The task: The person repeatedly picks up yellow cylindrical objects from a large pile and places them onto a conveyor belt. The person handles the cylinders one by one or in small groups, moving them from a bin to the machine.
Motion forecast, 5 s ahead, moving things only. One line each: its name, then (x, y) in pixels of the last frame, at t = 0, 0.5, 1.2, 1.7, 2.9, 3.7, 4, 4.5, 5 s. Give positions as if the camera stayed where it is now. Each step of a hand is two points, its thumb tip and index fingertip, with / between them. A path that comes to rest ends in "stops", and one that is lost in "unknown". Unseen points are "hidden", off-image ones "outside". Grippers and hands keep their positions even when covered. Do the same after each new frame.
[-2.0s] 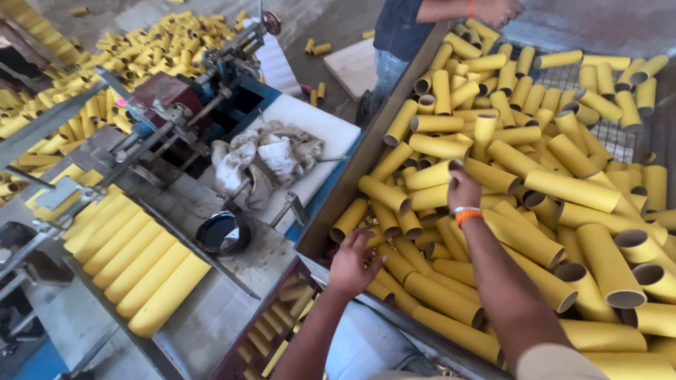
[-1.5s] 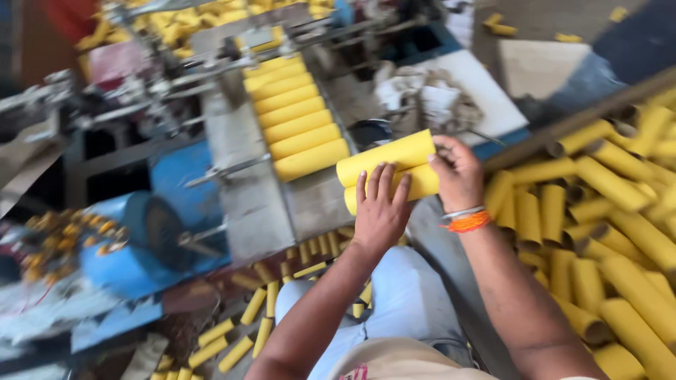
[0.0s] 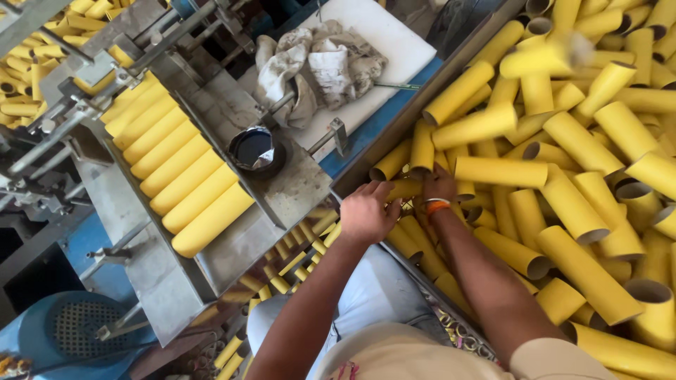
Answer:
pair of yellow cardboard tubes: (406, 190) (407, 165) (235, 234) (167, 185) stops
pair of yellow cardboard tubes: hidden hidden hidden hidden (446, 176) (227, 248) (221, 252) (200, 228) (200, 228)
left hand: (399, 201)/(390, 187) (370, 240)/(343, 211) (255, 257)/(233, 217) (337, 234)/(322, 193) (359, 260)/(355, 241) (264, 259)/(230, 235) (268, 262)/(233, 233) (416, 225)/(407, 205) (412, 225)/(401, 210)
right hand: (429, 172)/(433, 161) (452, 158)/(463, 125) (277, 204)/(245, 178) (452, 178)/(455, 159) (453, 147)/(447, 136) (236, 214)/(229, 200) (357, 186)/(360, 174) (446, 174)/(466, 148) (441, 152)/(469, 141)

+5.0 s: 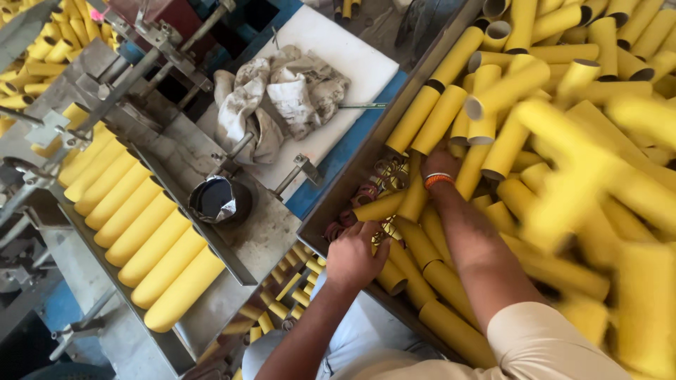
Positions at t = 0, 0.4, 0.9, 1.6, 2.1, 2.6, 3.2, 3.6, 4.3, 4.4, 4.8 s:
pair of yellow cardboard tubes: (399, 198) (406, 223) (396, 257) (181, 329) (175, 309) (159, 276) stops
pair of yellow cardboard tubes: hidden hidden hidden hidden (374, 218) (398, 206) (383, 197) (256, 305) (180, 320) (187, 306) (158, 293)
left hand: (389, 241)/(376, 227) (392, 240)/(378, 229) (365, 284)/(349, 252) (242, 309)/(199, 287) (256, 286)/(229, 264) (362, 233)/(349, 220) (364, 237)/(350, 214) (304, 357)/(242, 328) (242, 310)/(192, 284) (228, 298)/(203, 268) (264, 281)/(240, 252)
right hand: (417, 155)/(443, 141) (445, 171)/(442, 165) (442, 201)/(431, 196) (231, 264)/(204, 251) (386, 189)/(382, 177) (371, 208)/(375, 198) (401, 192)/(398, 190) (337, 230)/(328, 224) (232, 262)/(210, 256) (237, 255)/(217, 254) (383, 210)/(380, 196)

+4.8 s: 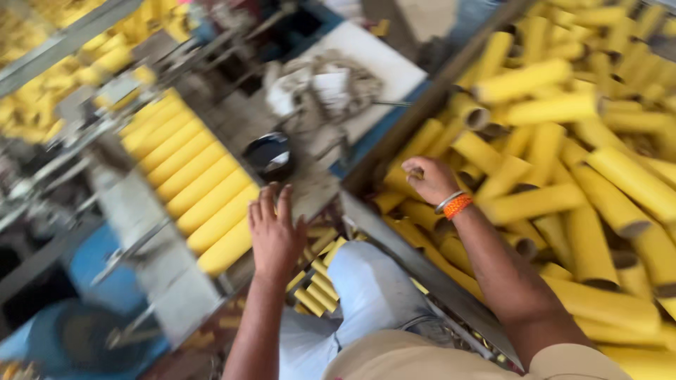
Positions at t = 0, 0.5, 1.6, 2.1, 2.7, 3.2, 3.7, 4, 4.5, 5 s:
pair of yellow cardboard tubes: hidden hidden (431, 133) (285, 203) (242, 247) (209, 230) stops
pair of yellow cardboard tubes: hidden (401, 200) (401, 200) (401, 200) (401, 200) (401, 200) (390, 204) (409, 186) (236, 278) (209, 294)
left hand: (304, 222)/(290, 190) (412, 215)/(400, 196) (400, 213)/(384, 187) (295, 258)/(263, 234) (271, 262)/(242, 236) (400, 215)/(389, 195) (394, 208)/(382, 193) (390, 223)/(374, 193) (277, 298)/(232, 287) (262, 285)/(238, 267)
right hand: (407, 180)/(404, 169) (440, 161)/(435, 155) (456, 108)/(454, 83) (317, 165)/(311, 152) (312, 189)/(310, 179) (409, 195)/(420, 175) (389, 196)/(395, 182) (441, 154)/(440, 144) (317, 193)/(310, 172) (255, 232)/(249, 216)

